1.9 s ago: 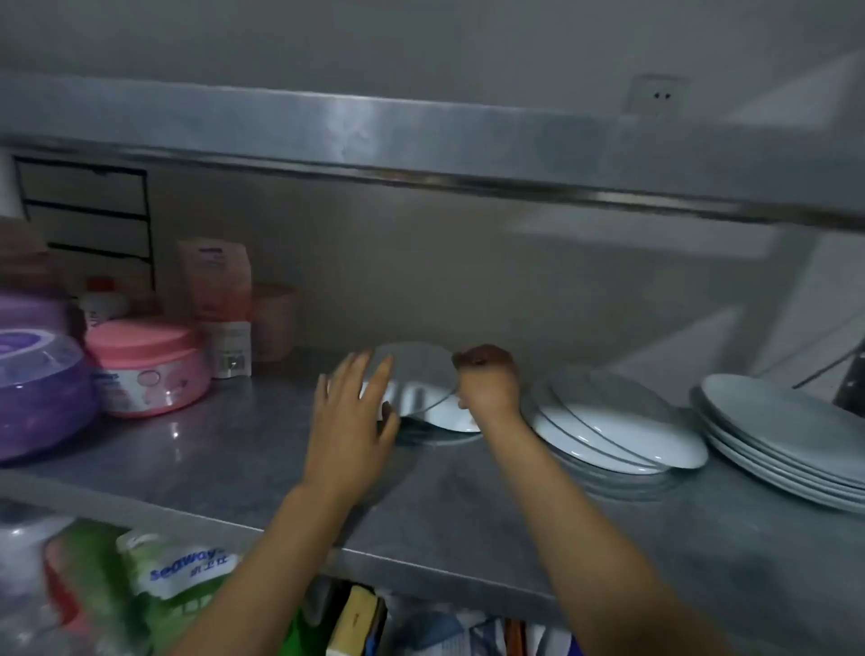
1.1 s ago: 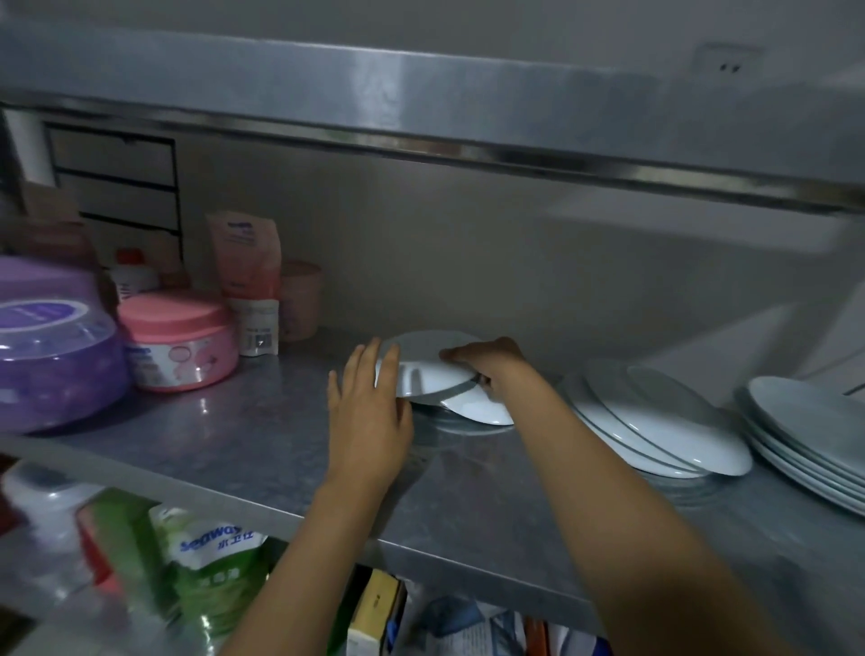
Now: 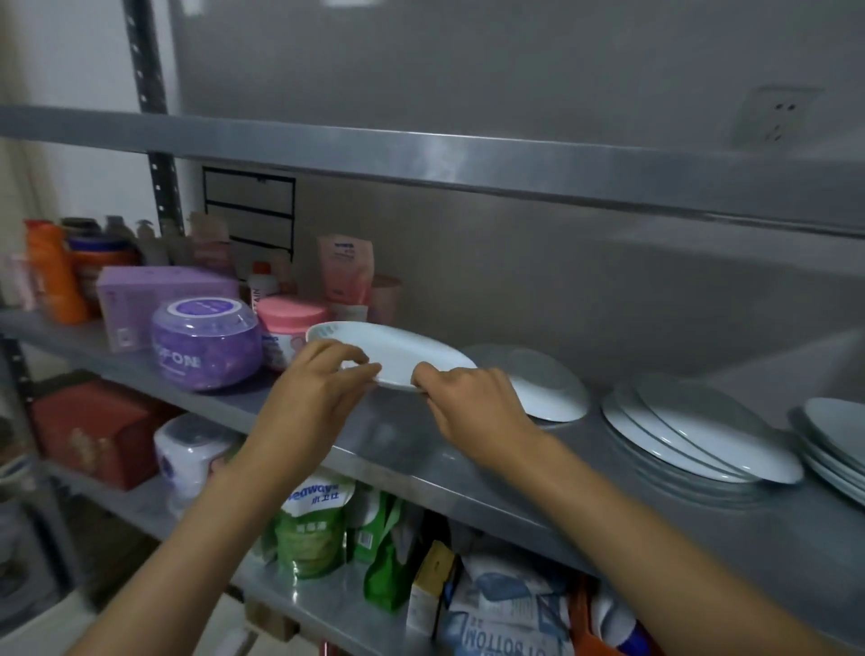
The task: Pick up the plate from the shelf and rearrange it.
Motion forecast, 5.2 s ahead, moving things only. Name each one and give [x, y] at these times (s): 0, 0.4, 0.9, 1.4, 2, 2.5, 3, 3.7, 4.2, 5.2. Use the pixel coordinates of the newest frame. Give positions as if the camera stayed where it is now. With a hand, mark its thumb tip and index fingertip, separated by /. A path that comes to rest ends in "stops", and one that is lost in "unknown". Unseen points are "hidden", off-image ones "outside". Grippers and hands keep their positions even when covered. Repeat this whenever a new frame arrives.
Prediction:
white plate with printed rim: [389, 353] [384, 397] stops
plain white plate: [538, 383] [538, 383] [538, 383] [534, 374] [547, 367] [571, 350] [613, 362] [579, 436] [589, 479] [586, 478]
left hand: [371, 379]/[373, 369] [362, 427]/[363, 415] [374, 469]/[368, 442] [462, 429]/[466, 390] [498, 426]/[500, 391] [527, 432]/[531, 399] [599, 450]/[602, 408] [608, 500]/[589, 484] [615, 543]/[605, 527] [452, 404]/[453, 381]
right hand: [451, 408]/[438, 390] [439, 444]/[427, 431] [497, 398]/[486, 387] [516, 413]/[529, 371] [559, 409]/[570, 405] [592, 425]/[599, 385] [675, 399]/[655, 394] [705, 439]/[688, 440] [683, 440]/[675, 420] [508, 381]/[509, 357]

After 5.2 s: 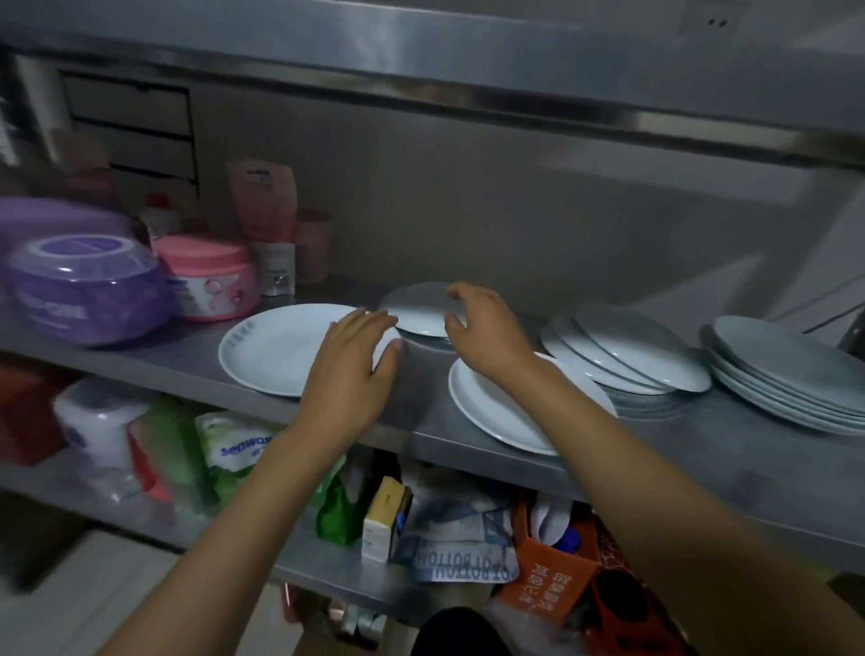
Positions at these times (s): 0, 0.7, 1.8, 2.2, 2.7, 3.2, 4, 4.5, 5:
white plate with printed rim: [426, 310] [432, 306] [466, 303] [449, 278] [434, 234] [326, 263] [280, 329] [287, 339] [290, 341]
left hand: [393, 340]/[393, 317] [355, 359]/[352, 355] [347, 339]/[341, 368] [346, 338]/[341, 368] [354, 332]/[355, 318] [334, 333]/[319, 311] [279, 377]/[261, 375] [293, 384]/[280, 371] [365, 341]/[380, 321]
right hand: [452, 314]/[451, 290] [426, 333]/[428, 315] [457, 308]/[448, 294] [496, 315]/[487, 287] [500, 231]/[492, 232] [409, 284]/[410, 284] [371, 311]/[387, 285] [393, 316]/[402, 283] [457, 319]/[461, 291]

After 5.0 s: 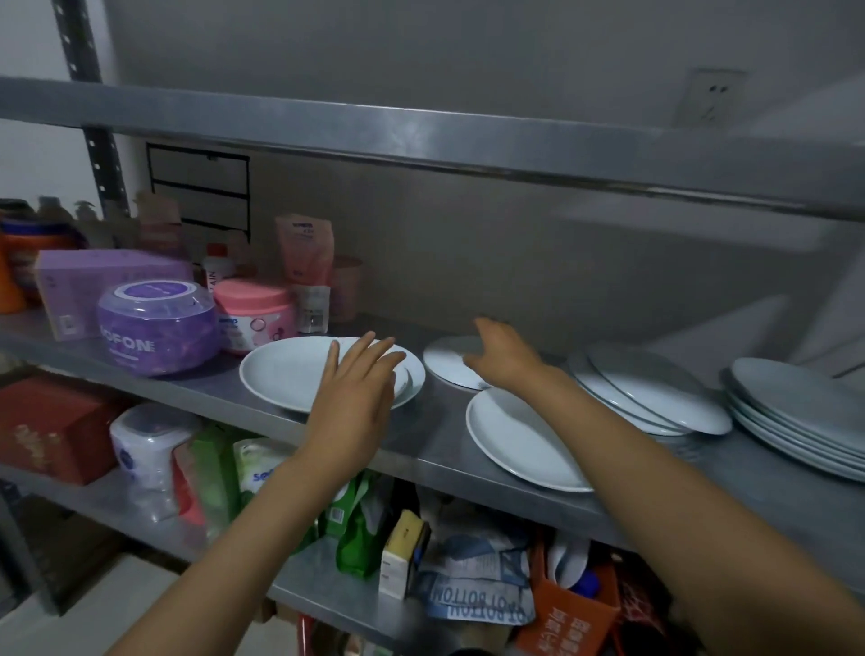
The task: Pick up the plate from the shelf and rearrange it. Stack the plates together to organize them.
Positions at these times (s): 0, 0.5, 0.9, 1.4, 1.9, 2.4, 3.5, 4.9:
plain white plate: [462, 361] [479, 352] [476, 355] [469, 358] [465, 362] [470, 336] [546, 369] [534, 432]
left hand: [385, 376]/[399, 359] [427, 390]/[436, 355] [427, 390]/[441, 357] [427, 393]/[442, 368] [428, 390]/[434, 374] [424, 396]/[432, 373] [531, 403]/[517, 395] [557, 457]/[551, 419]
right hand: [470, 357]/[474, 331] [462, 388]/[472, 349] [468, 390]/[490, 368] [455, 382]/[488, 362] [450, 390]/[470, 369] [463, 335]/[453, 322] [601, 386]/[584, 361] [662, 414]/[669, 379]

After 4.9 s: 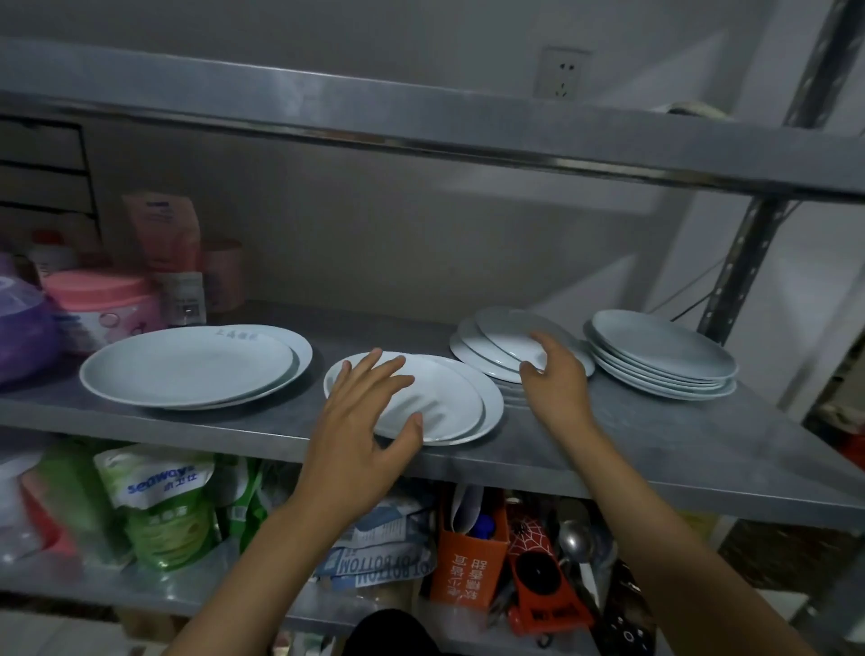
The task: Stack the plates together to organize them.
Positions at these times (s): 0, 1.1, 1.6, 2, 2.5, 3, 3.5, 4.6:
white plate with printed rim: [531, 339] [541, 330] [536, 316] [534, 296] [517, 258] [418, 272] [295, 286] [233, 353]
left hand: [418, 412]/[416, 380] [519, 377]/[529, 353] [519, 369]/[529, 352] [500, 360]/[510, 336] [472, 334]/[478, 304] [416, 327]/[409, 287] [307, 329]/[306, 327] [241, 385]/[260, 400]
right hand: [528, 364]/[533, 333] [562, 369]/[557, 339] [556, 364]/[548, 335] [577, 315]/[565, 287] [596, 259]/[589, 237] [482, 309]/[479, 296] [369, 310]/[369, 306] [399, 314]/[386, 326]

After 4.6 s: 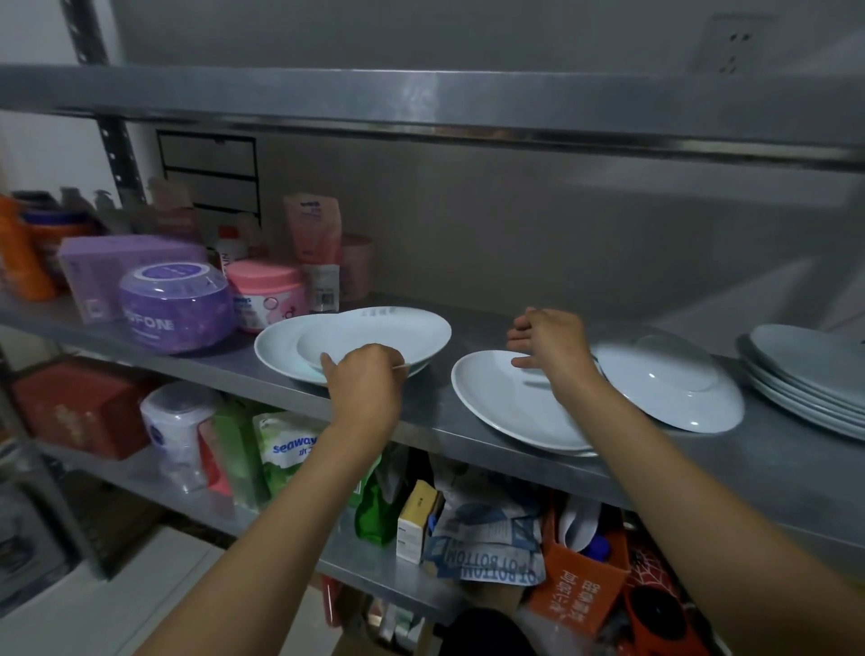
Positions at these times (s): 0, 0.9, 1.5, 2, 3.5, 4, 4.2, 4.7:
plain white plate: [669, 379] [667, 372] [675, 369] [704, 351] [594, 371] [588, 390] [593, 391] [586, 392]
white plate: [677, 357] [677, 357] [677, 357] [677, 357] [677, 357] [677, 357] [677, 357] [655, 351]
left hand: [379, 370]/[394, 385] [613, 380]/[616, 354] [609, 401]/[607, 390] [622, 396]/[611, 397] [595, 392]/[574, 414] [603, 430]/[575, 449] [613, 419]/[579, 446] [638, 376]/[619, 405]
right hand: [528, 314]/[514, 325] [660, 417]/[667, 377] [663, 400]/[685, 368] [760, 454]/[762, 390] [723, 386]/[731, 363] [700, 406]/[709, 378] [696, 406]/[700, 376] [657, 403]/[663, 352]

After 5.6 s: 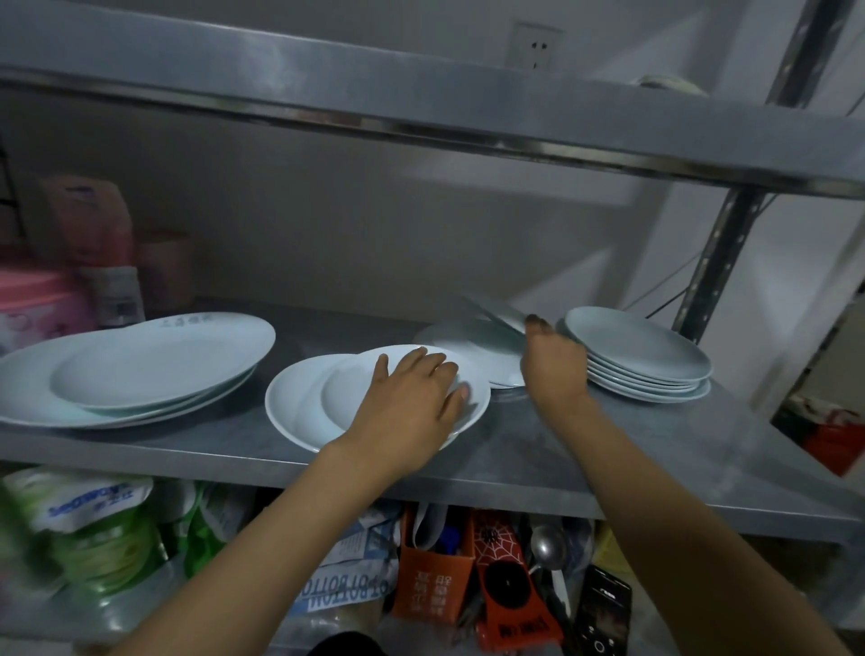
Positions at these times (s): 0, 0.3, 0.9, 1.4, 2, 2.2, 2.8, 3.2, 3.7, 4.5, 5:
white plate: [511, 319] [525, 277] [377, 298] [160, 324] [77, 365] [83, 363] [111, 363] stops
white plate with printed rim: [481, 353] [481, 353] [481, 353] [481, 353] [481, 353] [481, 353] [481, 353] [481, 353] [491, 349] [515, 324] [482, 275]
left hand: [460, 384]/[454, 369] [468, 388]/[464, 367] [353, 362]/[347, 308] [143, 376]/[118, 360] [58, 423]/[30, 410] [61, 422]/[39, 410] [175, 380]/[175, 345] [407, 369]/[413, 338] [482, 382]/[476, 363] [461, 373]/[462, 380] [448, 342]/[442, 295]
right hand: [544, 361]/[538, 347] [571, 305]/[567, 290] [424, 331]/[426, 318] [223, 329]/[229, 341] [192, 347]/[203, 307] [185, 352]/[186, 299] [315, 324]/[312, 279] [496, 336]/[485, 301] [483, 382]/[485, 352] [537, 351]/[531, 312] [527, 293]/[511, 274]

